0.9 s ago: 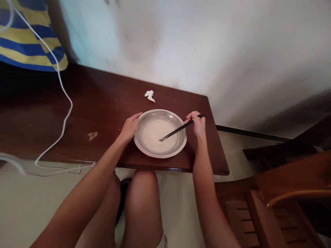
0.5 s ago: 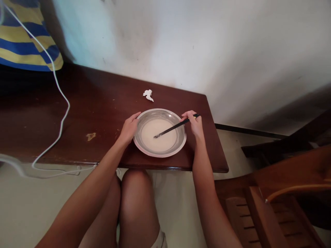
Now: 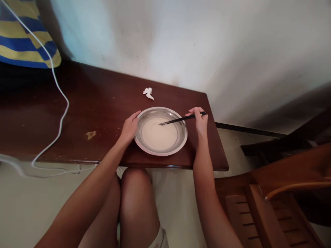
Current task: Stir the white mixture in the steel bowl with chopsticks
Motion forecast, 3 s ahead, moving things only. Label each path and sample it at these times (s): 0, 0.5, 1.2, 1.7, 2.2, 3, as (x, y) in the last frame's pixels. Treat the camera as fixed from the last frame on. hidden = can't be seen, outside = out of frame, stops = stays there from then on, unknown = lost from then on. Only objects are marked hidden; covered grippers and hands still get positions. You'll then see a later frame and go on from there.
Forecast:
pair of black chopsticks: (183, 118) (186, 123) (186, 123) (177, 125) (183, 120) (186, 121)

